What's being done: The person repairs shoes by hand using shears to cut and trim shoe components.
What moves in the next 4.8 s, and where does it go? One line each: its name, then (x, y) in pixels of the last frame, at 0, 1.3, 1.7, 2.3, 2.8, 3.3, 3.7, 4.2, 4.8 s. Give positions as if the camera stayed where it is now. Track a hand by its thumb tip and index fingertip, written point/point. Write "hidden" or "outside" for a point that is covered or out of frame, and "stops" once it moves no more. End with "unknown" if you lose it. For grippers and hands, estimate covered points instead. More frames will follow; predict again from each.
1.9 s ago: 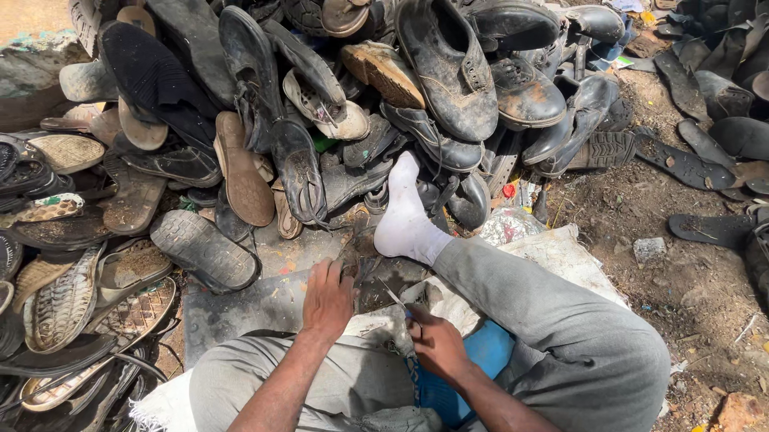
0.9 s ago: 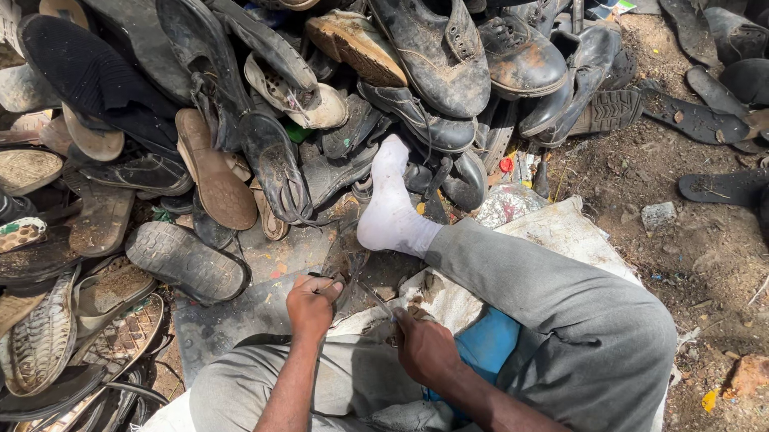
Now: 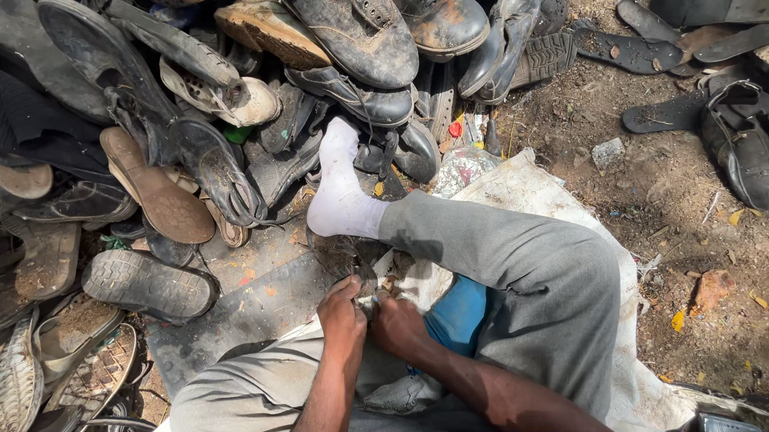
blue-handled knife: (371, 292) (385, 280) (367, 288) (339, 300) (351, 271) (348, 269) (345, 267) (351, 283) (357, 288)
dark brown shoe (sole): (352, 260) (358, 247) (340, 267) (341, 260) (338, 253) (338, 253) (335, 250) stops
left hand: (353, 283)/(355, 281) (350, 264)/(345, 267) (334, 249)/(329, 249) (315, 238)/(308, 241) (293, 225)/(293, 229) (330, 248)/(306, 227) (318, 241)/(298, 232) (312, 236)/(305, 232) (302, 239)/(297, 243)
right hand: (377, 312)/(381, 313) (394, 288)/(395, 290) (366, 267)/(359, 268) (345, 308)/(342, 302) (360, 283)/(357, 282) (357, 273)/(356, 270) (352, 278)/(351, 283) (360, 299)/(366, 305) (358, 293)/(357, 303)

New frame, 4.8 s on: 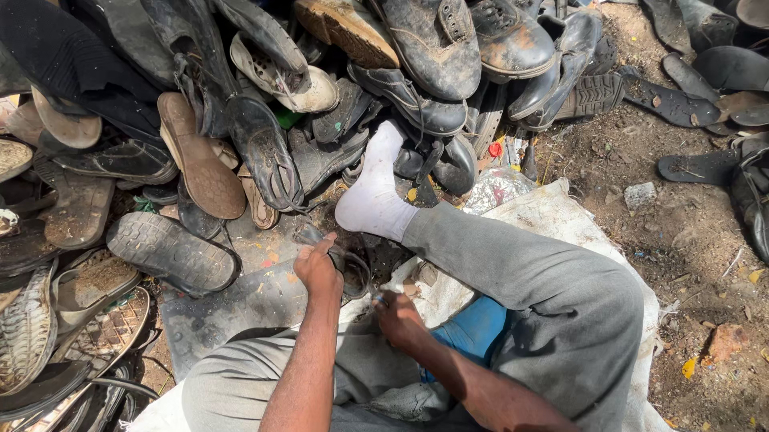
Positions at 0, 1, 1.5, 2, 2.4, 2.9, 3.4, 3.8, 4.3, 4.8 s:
blue-handled knife: (376, 296) (366, 266) (360, 271) (355, 277) (350, 281) (352, 299) (380, 279) (404, 263) (386, 262) outside
dark brown shoe (sole): (370, 259) (348, 258) (332, 259) (330, 251) (343, 246) (343, 246) (343, 246) (343, 246) (346, 281) outside
dark brown leather shoe upper: hidden (312, 268) (319, 284) (315, 280) (311, 279) (291, 281) (366, 179) hidden hidden hidden
left hand: (330, 238)/(325, 241) (286, 258)/(268, 253) (321, 249)/(313, 256) (316, 244)/(311, 255) (302, 247)/(298, 261) (276, 256)/(277, 271) (337, 190)/(354, 200) (328, 252)/(319, 263) (341, 301)/(354, 301) (353, 281)/(354, 273)
right hand: (377, 301)/(374, 312) (378, 284)/(372, 266) (347, 247)/(348, 255) (347, 257)/(348, 269) (361, 286)/(362, 294) (374, 305)/(379, 317) (409, 349)/(404, 347) (411, 290)/(410, 289) (363, 287)/(365, 291) outside

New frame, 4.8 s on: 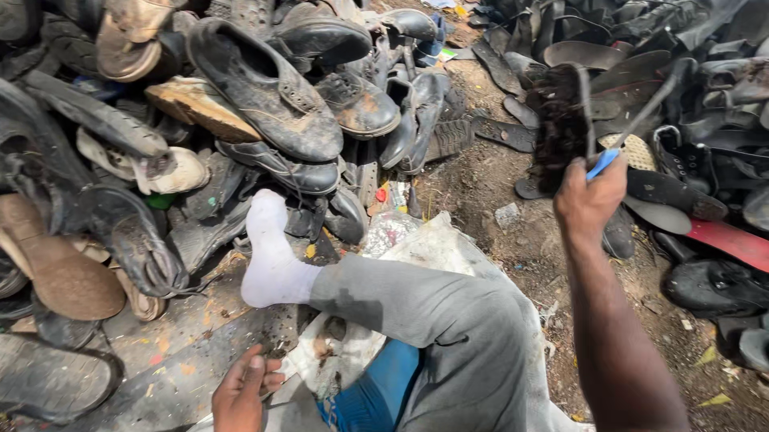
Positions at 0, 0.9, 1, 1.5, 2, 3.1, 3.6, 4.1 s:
blue-handled knife: (625, 134) (394, 262) (330, 309) (328, 307) (313, 304) (313, 315) (296, 325) (306, 338)
dark brown shoe (sole): (560, 126) (328, 310) (266, 359) (68, 348) (62, 335) hidden hidden hidden
black shoe with dusty grey sole: (48, 378) (48, 378) (48, 378) (48, 378) (48, 378) (166, 376) (205, 346) (249, 321)
left hand: (257, 359)/(260, 349) (290, 348)/(305, 329) (253, 363)/(265, 351) (160, 347)/(68, 342) (157, 323)/(102, 336) (88, 416)/(121, 393) (189, 391)/(186, 387) (248, 372)/(246, 369)
right hand: (582, 163)/(590, 170) (374, 302)/(393, 297) (318, 343)/(316, 336) (318, 333)/(321, 335) (312, 332)/(316, 333) (314, 330)/(309, 322) (312, 340)/(317, 345) (332, 352)/(324, 336)

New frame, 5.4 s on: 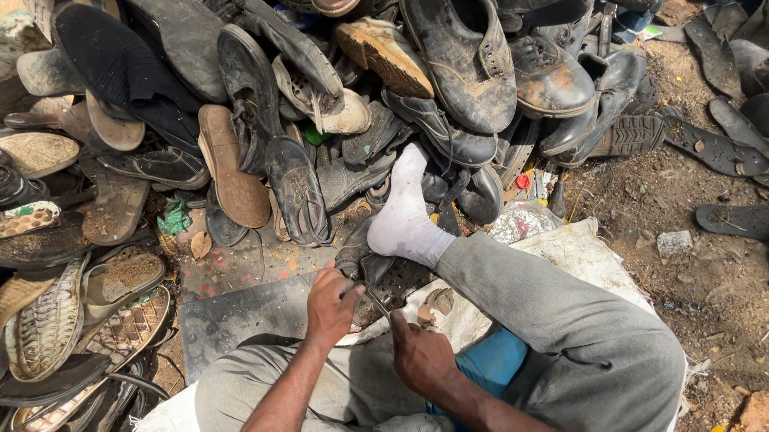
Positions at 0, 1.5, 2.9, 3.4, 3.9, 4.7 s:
blue-handled knife: (379, 304) (415, 342) (442, 353) (445, 361) (443, 340) (429, 343)
black shoe with dusty grey sole: (367, 264) (402, 277) (419, 289) (423, 289) (425, 284) (420, 289)
left hand: (366, 292)/(358, 296) (412, 303)/(410, 301) (460, 311)/(446, 308) (439, 295)/(440, 288) (418, 299)/(420, 286) (431, 287)/(436, 283)
right hand: (396, 331)/(396, 323) (417, 369)/(415, 362) (441, 370)/(436, 374) (443, 386)/(441, 384) (444, 341)/(445, 327) (431, 353)/(428, 355)

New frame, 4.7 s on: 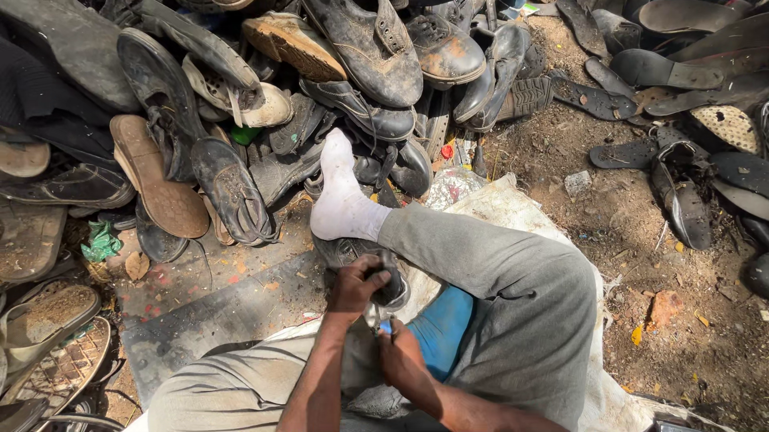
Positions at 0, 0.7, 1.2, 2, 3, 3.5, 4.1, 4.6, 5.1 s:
blue-handled knife: (380, 318) (351, 273) (347, 289) (337, 285) (341, 328) (347, 321) (390, 342) (385, 349) (355, 299)
black shoe with dusty grey sole: (361, 266) (335, 254) (342, 264) (326, 264) (320, 270) (332, 271) (347, 283) (344, 278) (335, 278)
black leather shoe upper: hidden (271, 300) (272, 293) (283, 281) (297, 263) (307, 252) (320, 257) (320, 277) (291, 307)
left hand: (370, 262)/(376, 258) (331, 265)/(307, 247) (320, 259)/(309, 247) (328, 274)/(314, 265) (311, 250)/(307, 258) (346, 291)/(303, 274) (345, 270)/(312, 280) (309, 284)/(313, 288) (287, 314)/(279, 308)
right hand: (383, 327)/(381, 330) (355, 275)/(365, 286) (355, 296)/(358, 300) (340, 290)/(341, 297) (347, 337)/(354, 349) (356, 325)/(365, 336) (394, 362)/(400, 365) (388, 369)/(395, 371) (383, 312)/(387, 302)

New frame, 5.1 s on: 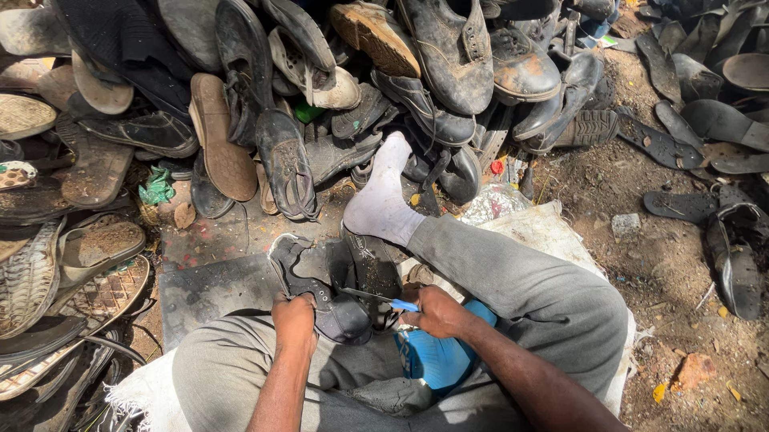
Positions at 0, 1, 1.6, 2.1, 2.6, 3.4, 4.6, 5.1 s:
blue-handled knife: (382, 299) hidden (381, 276) (385, 295) (390, 320) (717, 208) (482, 233) (394, 285)
black shoe with dusty grey sole: (367, 274) (370, 294) (367, 279) (374, 265) (377, 266) (375, 283) hidden hidden
black leather shoe upper: (320, 292) (328, 309) (332, 302) (324, 295) (265, 345) hidden hidden hidden
dusty black lace-up shoe: (286, 164) (286, 164) (286, 164) (286, 164) (286, 164) (286, 164) (332, 266) (338, 252)
left hand: (314, 297)/(308, 289) (338, 273)/(329, 280) (339, 264)/(333, 272) (328, 275)/(323, 287) (244, 320)/(243, 334) (360, 291)/(362, 299) (333, 313)/(331, 296) (354, 287)/(339, 281)
right hand: (407, 317)/(412, 308) (371, 261)/(369, 260) (393, 287)/(382, 276) (397, 309)/(384, 296) (411, 341)/(406, 326) (573, 203)/(575, 192) (476, 257)/(481, 243) (417, 302)/(412, 290)

